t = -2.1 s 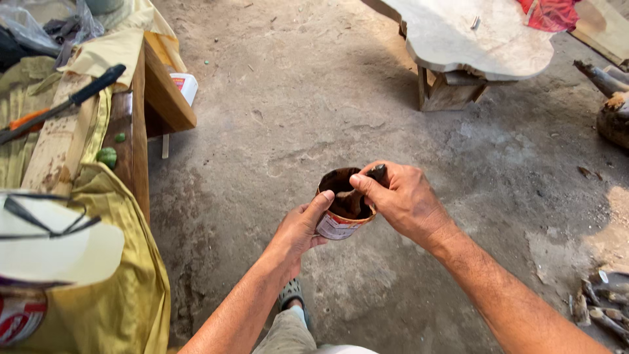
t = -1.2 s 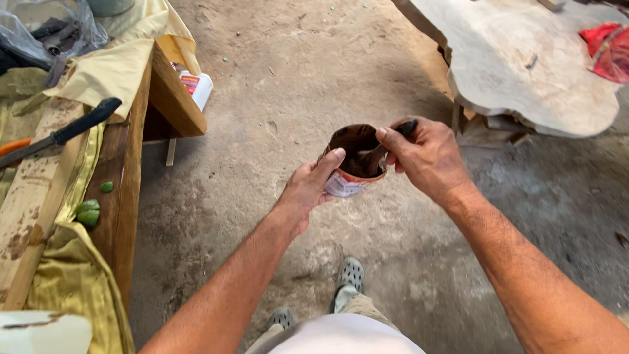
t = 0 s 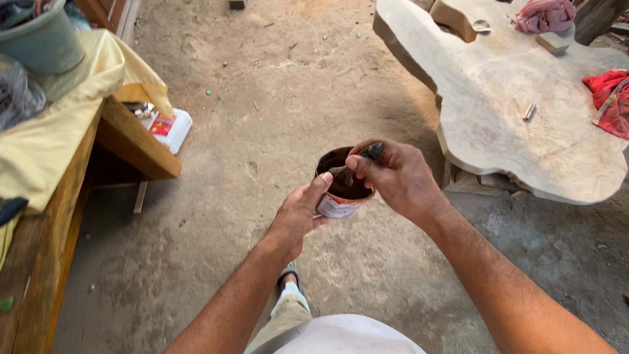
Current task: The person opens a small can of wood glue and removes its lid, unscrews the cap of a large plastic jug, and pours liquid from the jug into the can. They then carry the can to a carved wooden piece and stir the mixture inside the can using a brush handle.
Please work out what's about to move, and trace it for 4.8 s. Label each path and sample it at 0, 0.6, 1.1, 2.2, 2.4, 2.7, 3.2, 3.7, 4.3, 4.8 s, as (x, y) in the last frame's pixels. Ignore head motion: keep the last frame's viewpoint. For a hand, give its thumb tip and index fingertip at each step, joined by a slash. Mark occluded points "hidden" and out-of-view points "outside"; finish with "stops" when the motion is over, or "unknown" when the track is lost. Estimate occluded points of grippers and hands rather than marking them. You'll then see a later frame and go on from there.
small open can with red and white label: (344, 183) (301, 99) (294, 46) outside outside outside outside outside outside outside
dark-handled paint brush: (355, 166) (312, 77) (298, 8) outside outside outside outside outside outside outside
left hand: (323, 175)/(330, 185) (284, 84)/(295, 107) (278, 29)/(286, 61) outside outside outside outside outside outside outside
right hand: (350, 160)/(351, 160) (306, 65)/(311, 78) (291, 1)/(297, 12) outside outside outside outside outside outside outside

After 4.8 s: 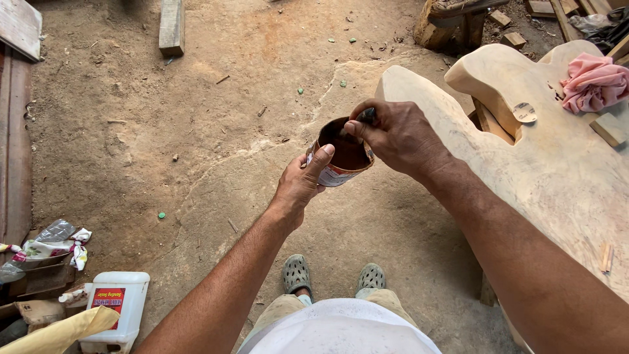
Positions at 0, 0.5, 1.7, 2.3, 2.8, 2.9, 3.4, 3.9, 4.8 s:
dark-handled paint brush: (356, 126) (365, 139) (353, 125) (368, 134) (365, 128) (364, 134) (350, 129) (370, 145) (365, 143)
right hand: (351, 124)/(354, 124) (369, 122)/(365, 133) (349, 127)/(351, 121) (374, 121)/(370, 129) (365, 119)/(361, 123) (363, 123)/(358, 128) (349, 134)/(349, 127) (370, 127)/(369, 140) (366, 125)/(365, 140)

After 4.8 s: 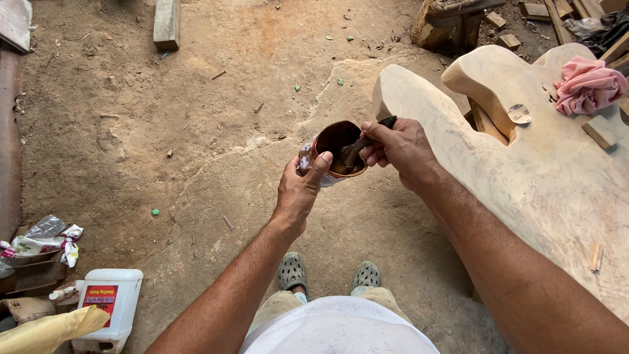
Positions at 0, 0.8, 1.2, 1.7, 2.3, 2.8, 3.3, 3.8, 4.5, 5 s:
dark-handled paint brush: (365, 142) (352, 128) (352, 137) (355, 144) (340, 124) (354, 140) (347, 136) (350, 144) (354, 130) (353, 144)
right hand: (367, 124)/(365, 138) (350, 119)/(347, 124) (349, 135)/(349, 133) (355, 133)/(352, 140) (332, 127)/(336, 125) (358, 123)/(355, 137) (344, 134)/(346, 131) (353, 133)/(349, 137) (352, 125)/(350, 129) (350, 136)/(349, 138)

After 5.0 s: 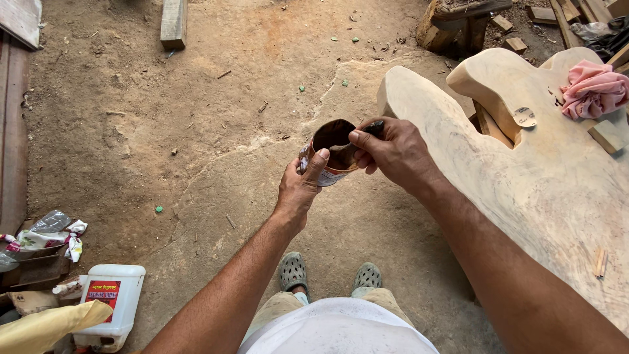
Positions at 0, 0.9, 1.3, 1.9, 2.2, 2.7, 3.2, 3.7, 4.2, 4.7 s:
dark-handled paint brush: (358, 143) (357, 130) (351, 120) (352, 119) (349, 128) (359, 133) (355, 117) (353, 125) (363, 130) (347, 116)
left hand: (322, 155)/(303, 158) (325, 146)/(306, 151) (326, 145)/(306, 148) (328, 147)/(306, 150) (331, 150)/(306, 153) (321, 150)/(311, 156) (328, 146)/(314, 151) (328, 151)/(312, 154) (331, 149)/(313, 152) (331, 145)/(310, 149)
right hand: (355, 134)/(354, 137) (356, 124)/(353, 126) (349, 120)/(349, 121) (353, 119)/(352, 119) (344, 128)/(348, 129) (367, 121)/(363, 129) (351, 113)/(349, 117) (351, 123)/(352, 124) (364, 118)/(361, 128) (346, 115)/(346, 113)

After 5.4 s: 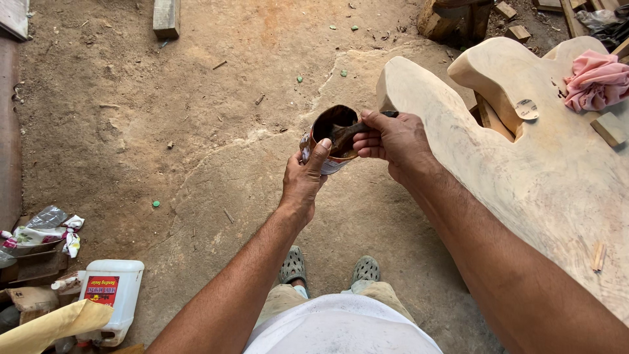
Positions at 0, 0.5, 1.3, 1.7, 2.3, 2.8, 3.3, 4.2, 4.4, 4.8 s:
dark-handled paint brush: (359, 128) (359, 114) (342, 116) (352, 133) (345, 116) (355, 132) (351, 119) (351, 122) (347, 132) (342, 122)
right hand: (367, 112)/(362, 124) (357, 105)/(357, 107) (340, 113)/(341, 111) (358, 118)/(354, 128) (342, 113)/(344, 112) (365, 117)/(360, 127) (349, 113)/(349, 118) (348, 113)/(347, 116) (349, 120)/(346, 129) (343, 123)/(344, 121)

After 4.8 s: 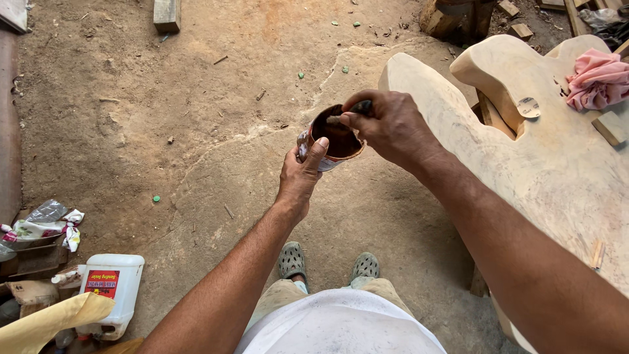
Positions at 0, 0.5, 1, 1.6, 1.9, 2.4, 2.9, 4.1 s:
dark-handled paint brush: (347, 116) (362, 138) (348, 113) (363, 131) (366, 120) (359, 119) (361, 117) (357, 122)
left hand: (323, 144)/(305, 145) (328, 147)/(300, 146) (328, 140)/(302, 138) (329, 142)/(306, 144) (334, 137)/(305, 141) (331, 137)/(313, 140) (329, 138)/(316, 141) (330, 139)/(320, 143)
right hand: (348, 117)/(349, 115) (365, 123)/(362, 134) (347, 111)/(349, 109) (369, 116)/(364, 129) (367, 106)/(367, 114) (363, 106)/(358, 117) (364, 103)/(360, 112) (351, 116)/(354, 121)

